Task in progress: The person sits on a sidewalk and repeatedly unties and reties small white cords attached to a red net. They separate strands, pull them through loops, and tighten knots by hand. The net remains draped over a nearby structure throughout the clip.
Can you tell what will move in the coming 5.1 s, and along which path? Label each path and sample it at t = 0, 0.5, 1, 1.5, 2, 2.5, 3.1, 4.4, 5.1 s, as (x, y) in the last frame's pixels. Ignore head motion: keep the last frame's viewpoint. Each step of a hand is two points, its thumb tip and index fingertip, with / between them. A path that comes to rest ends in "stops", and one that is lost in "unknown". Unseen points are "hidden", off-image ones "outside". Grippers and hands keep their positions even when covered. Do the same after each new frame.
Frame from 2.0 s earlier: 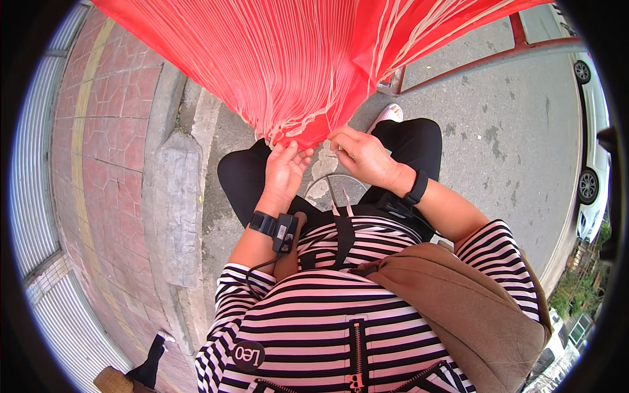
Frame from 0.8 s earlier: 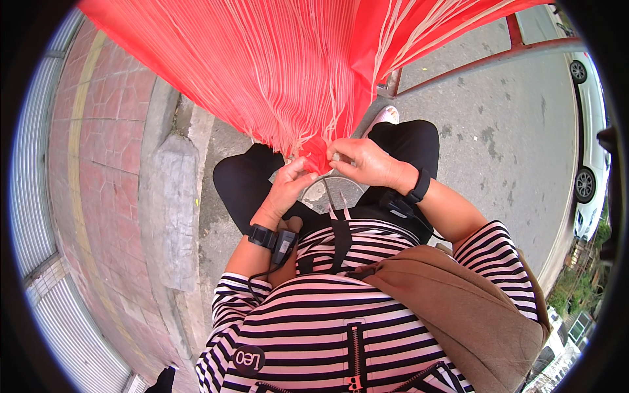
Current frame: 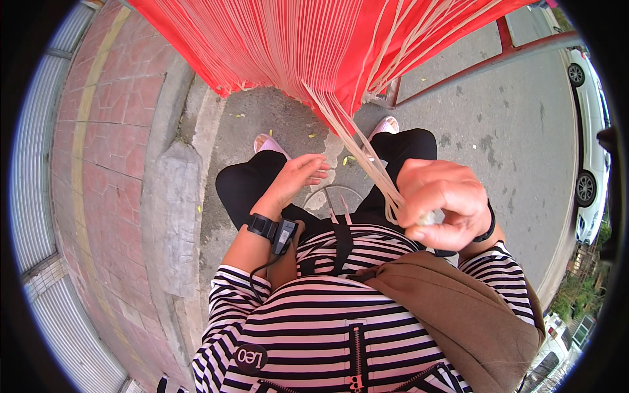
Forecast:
bundle of white cords: (366, 157) (449, 227) (395, 187) (361, 166) (337, 136) (345, 139) (343, 137) (326, 137) (302, 131)
single white cord: hidden hidden hidden hidden hidden hidden hidden (365, 146) (392, 128)
left hand: (317, 160)/(325, 159) (348, 135)/(366, 140) (412, 189)/(427, 165) (361, 157)/(379, 158) (340, 153)/(336, 151) (346, 155)/(351, 154) (349, 156)/(353, 146) (330, 155)/(335, 139) (302, 149)/(307, 132)
right hand: (409, 231)/(410, 221) (538, 378)/(519, 390) unknown

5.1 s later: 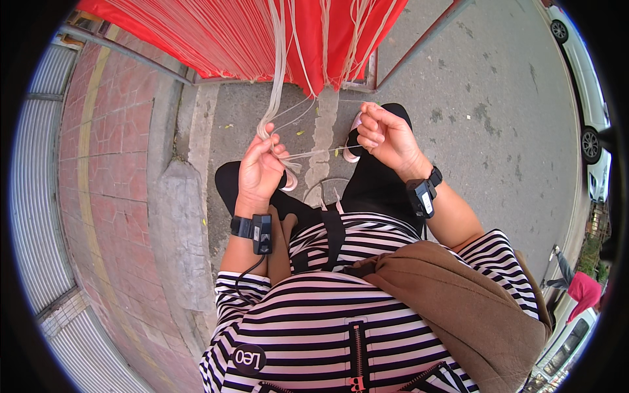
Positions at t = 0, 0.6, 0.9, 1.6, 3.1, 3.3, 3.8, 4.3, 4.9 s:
bundle of white cords: (265, 126) (260, 124) (260, 124) (254, 122) (285, 98) (318, 96) (341, 108) (331, 109) (328, 111)
single white cord: (349, 102) (363, 85) (365, 83) (381, 82) (372, 94) (357, 95) hidden hidden hidden
left hand: (267, 142)/(271, 125) (262, 139)/(262, 128) (261, 140)/(260, 129) (248, 141)/(247, 132) (281, 128)/(279, 117) (313, 130)/(313, 118) (349, 136)/(350, 124) (346, 133)/(342, 114) (341, 136)/(339, 117)
right hand: (374, 107)/(367, 111) (394, 95)/(385, 97) (400, 90)/(390, 92) (420, 94)/(410, 95) (372, 112)/(370, 116) (350, 117)/(350, 119) (348, 134)/(344, 134) (357, 133)/(345, 128) (356, 131)/(348, 132)

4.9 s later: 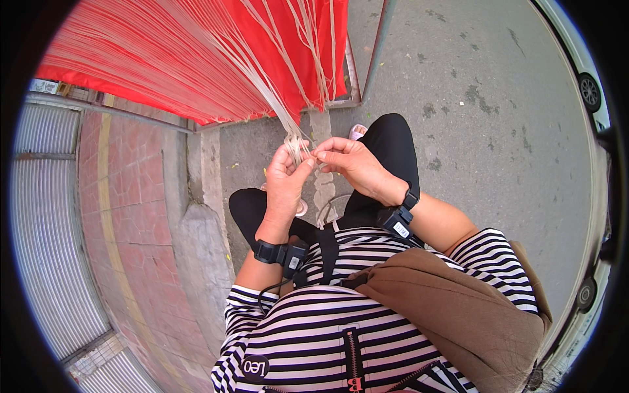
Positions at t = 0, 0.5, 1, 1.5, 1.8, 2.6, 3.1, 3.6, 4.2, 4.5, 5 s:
bundle of white cords: (294, 140) (281, 143) (264, 146) (259, 150) (255, 149) (251, 153) (244, 164) (244, 164) (253, 164) (261, 163) (273, 165)
single white cord: hidden (311, 129) (329, 116) (333, 116) (337, 112) (347, 108) (437, 61) (357, 94) (319, 122) hidden hidden
left hand: (310, 160)/(306, 142) (290, 158)/(289, 144) (268, 161)/(268, 149) (260, 164)/(259, 153) (255, 166)/(254, 154) (251, 171)/(250, 160) (247, 181)/(245, 174) (246, 182)/(245, 174) (259, 182)/(259, 171) (269, 179)/(270, 168) (283, 179)/(284, 169)
right hand: (322, 152)/(316, 154) (333, 142)/(327, 143) (352, 127)/(343, 130) (362, 125)/(351, 128) (369, 123)/(358, 124) (390, 117)/(378, 118) (552, 152)/(546, 143) (437, 109)/(426, 107) (334, 139)/(336, 136) (343, 136)/(346, 126) (297, 168)/(295, 174)

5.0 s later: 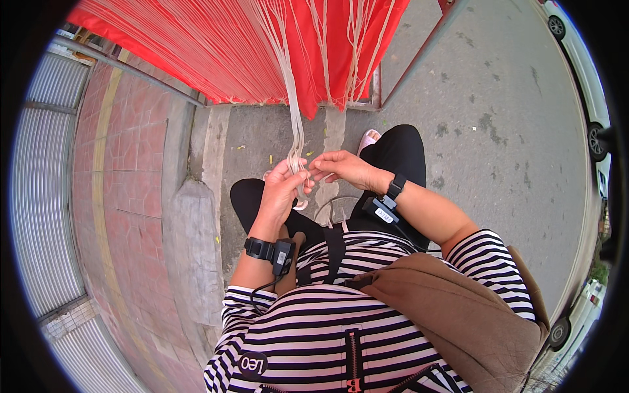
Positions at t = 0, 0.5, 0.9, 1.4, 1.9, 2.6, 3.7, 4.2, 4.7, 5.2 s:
bundle of white cords: (296, 155) (304, 161) (300, 164) (288, 162) (285, 160) (284, 160) (299, 158) (295, 157) (280, 155) (278, 158)
single white cord: hidden hidden hidden (328, 126) (411, 75) (369, 131) hidden hidden hidden hidden
single white cord: hidden hidden hidden hidden hidden hidden hidden (319, 136) (361, 117) (422, 97)
left hand: (304, 172)/(306, 162) (313, 181)/(313, 169) (312, 180)/(310, 166) (296, 179)/(298, 174) (291, 182)/(292, 178) (290, 181)/(291, 177) (309, 176)/(310, 169) (295, 173)/(303, 171) (282, 174)/(290, 172) (280, 177)/(285, 175)
right hand: (318, 163)/(313, 168) (312, 167)/(307, 168) (312, 175)/(310, 176) (349, 153)/(341, 157) (481, 144)/(464, 146) (408, 141)/(400, 145) (320, 162)/(317, 173) (335, 153)/(326, 162) (386, 135)/(370, 144) (521, 184)/(503, 202)

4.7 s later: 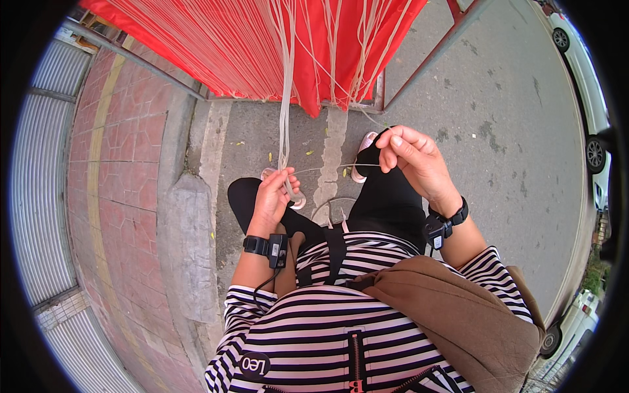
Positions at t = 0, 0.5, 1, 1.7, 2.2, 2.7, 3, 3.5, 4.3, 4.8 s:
bundle of white cords: (283, 152) (280, 155) (284, 156) (293, 157) (301, 156) (304, 158) (302, 158) (287, 159) (285, 160) (293, 159)
single white cord: (371, 118) (439, 102) (352, 130) hidden hidden hidden hidden hidden hidden hidden
single white cord: hidden hidden hidden hidden hidden hidden (319, 156) (359, 125) (383, 127) (329, 133)
left hand: (284, 171)/(292, 170) (281, 174)/(286, 173) (288, 175)/(291, 170) (298, 177)/(301, 166) (311, 177)/(310, 160) (308, 175)/(312, 166) (301, 175)/(306, 172) (288, 176)/(293, 175) (283, 177)/(287, 178) (289, 176)/(294, 176)
right hand: (395, 137)/(379, 146) (528, 192)/(511, 208) (377, 145)/(370, 152) (341, 157)/(341, 152) (314, 173)/(311, 172) (317, 171)/(315, 174) (326, 170)/(323, 173) (398, 157)/(390, 157) (477, 224)/(470, 227) (343, 163)/(342, 162)

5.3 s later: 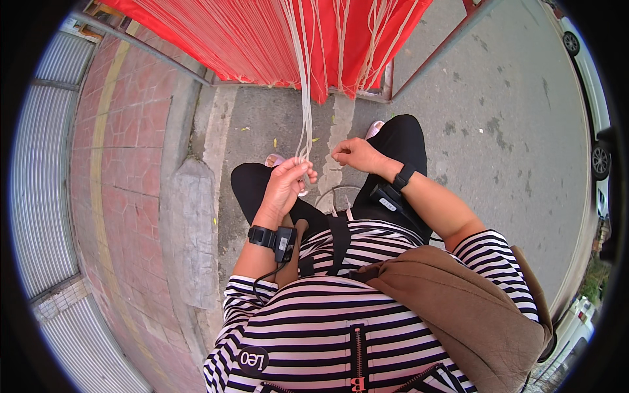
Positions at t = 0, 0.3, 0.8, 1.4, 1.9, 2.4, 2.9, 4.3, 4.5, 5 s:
bundle of white cords: (305, 145) (319, 152) (321, 156) (320, 150) (311, 146) (294, 146) (278, 144) (278, 127) (293, 130) (305, 140)
single white cord: hidden hidden hidden hidden (325, 151) (334, 135) (358, 124) (387, 106) (382, 102) (395, 87)
left hand: (304, 164)/(309, 165) (317, 173)/(324, 176) (320, 177)/(329, 162) (323, 163)/(330, 161) (316, 162)/(321, 160) (297, 161)/(301, 157) (281, 158)/(285, 156) (283, 145)/(283, 119) (313, 154)/(298, 123) (327, 174)/(316, 131)
right hand: (335, 158)/(334, 153) (324, 151)/(323, 156) (328, 166)/(326, 170) (331, 173)/(332, 176) (334, 168)/(334, 171) (354, 154)/(349, 163) (393, 154)/(386, 164) (432, 131)/(418, 140) (425, 123)/(409, 132) (439, 102)/(424, 104)

